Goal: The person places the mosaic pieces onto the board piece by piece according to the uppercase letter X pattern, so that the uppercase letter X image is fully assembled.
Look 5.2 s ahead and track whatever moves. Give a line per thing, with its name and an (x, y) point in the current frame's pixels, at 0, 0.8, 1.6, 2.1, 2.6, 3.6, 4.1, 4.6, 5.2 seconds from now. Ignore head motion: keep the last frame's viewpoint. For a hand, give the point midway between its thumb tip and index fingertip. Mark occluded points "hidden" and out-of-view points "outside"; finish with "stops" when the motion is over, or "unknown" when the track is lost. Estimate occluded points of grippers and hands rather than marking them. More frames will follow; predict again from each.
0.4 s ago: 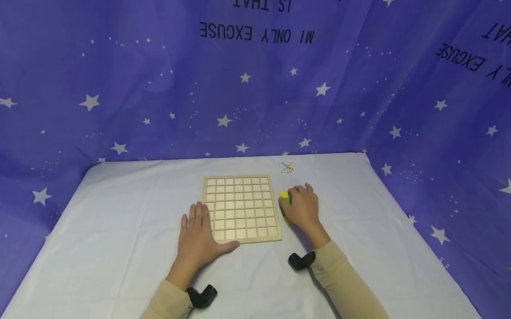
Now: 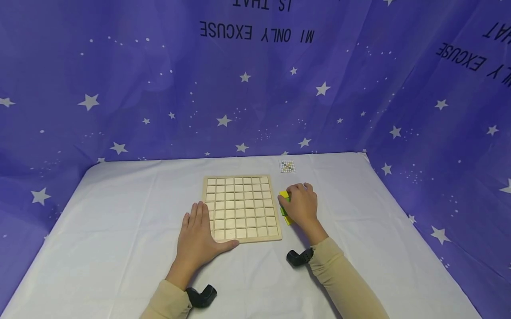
yellow square tile: (283, 193) (282, 188) (259, 185) stops
yellow square tile: hidden hidden (297, 193) (297, 193) (297, 193) (293, 195) (291, 190) (258, 193) (249, 195)
right hand: (283, 194) (281, 189) (257, 186) (255, 186) (257, 188) (292, 196) (289, 192) (256, 194) (247, 197)

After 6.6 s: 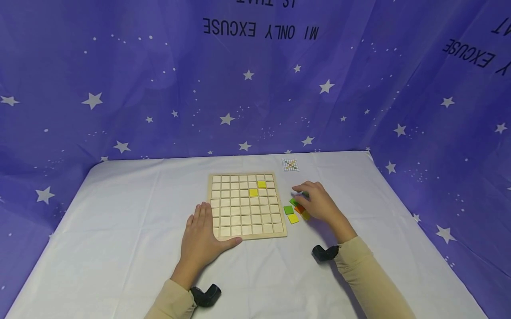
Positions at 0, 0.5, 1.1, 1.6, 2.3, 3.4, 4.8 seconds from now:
orange square tile: (299, 209) (299, 208) (299, 209) (299, 205) (263, 197) (245, 200) (244, 200)
right hand: (292, 194) (297, 211) (298, 210) (296, 209) (259, 199) (242, 199) (241, 198)

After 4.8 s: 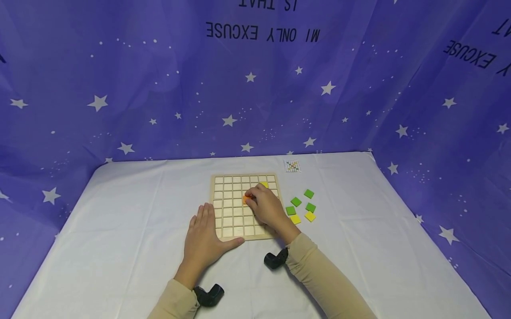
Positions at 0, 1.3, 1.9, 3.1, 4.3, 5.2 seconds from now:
yellow square tile: (295, 219) hidden (295, 218) (250, 208) (237, 212) (237, 211)
right hand: (244, 199) (281, 209) (293, 221) (247, 208) (235, 213) (295, 216)

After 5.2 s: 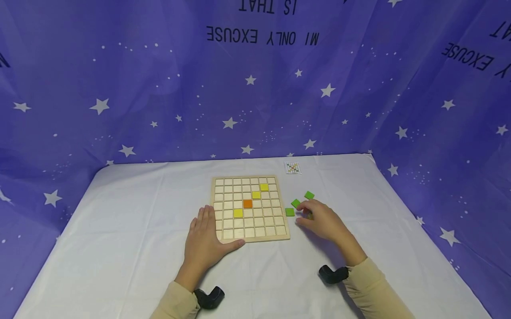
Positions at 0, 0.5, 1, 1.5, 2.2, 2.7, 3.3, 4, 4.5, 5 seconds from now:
yellow square tile: (311, 218) (310, 218) (306, 218) (274, 214) (231, 221) stops
green square tile: (309, 195) (309, 195) (309, 195) (309, 195) (309, 195) (309, 195) (309, 195) (309, 195) (309, 196) (295, 188)
right hand: (295, 218) (313, 222) (307, 221) (275, 216) (230, 223) (226, 223) (228, 230) (290, 197) (309, 196) (294, 188)

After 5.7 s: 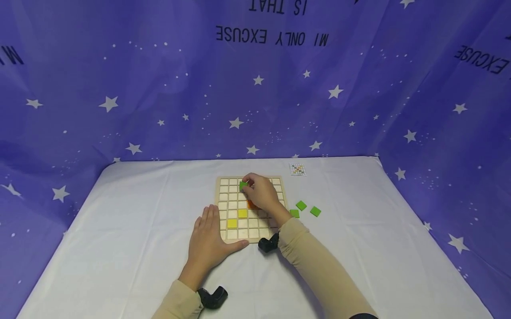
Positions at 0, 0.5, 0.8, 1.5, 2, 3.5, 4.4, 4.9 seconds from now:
green square tile: (244, 185) (234, 187) stops
green square tile: (301, 205) (301, 205) (301, 205) (301, 205) hidden (275, 194) (242, 195) (241, 196)
right hand: (240, 186) (230, 186) (230, 187) (248, 188) (290, 194) (274, 193) (241, 194) (240, 196)

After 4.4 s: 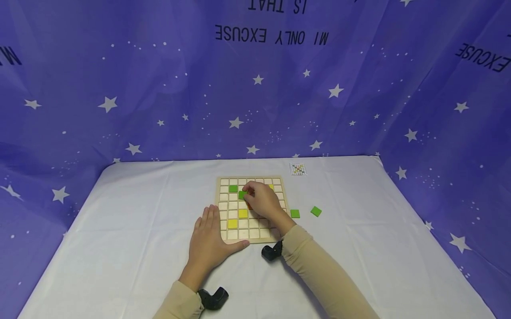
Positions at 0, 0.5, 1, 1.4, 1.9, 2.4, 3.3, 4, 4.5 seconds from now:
green square tile: (295, 214) (295, 214) (295, 214) (294, 214) (294, 214) (295, 206) (263, 211) stops
right hand: (241, 194) (240, 196) (249, 194) (276, 197) (294, 212) (293, 207) (261, 212) (263, 215) (297, 208)

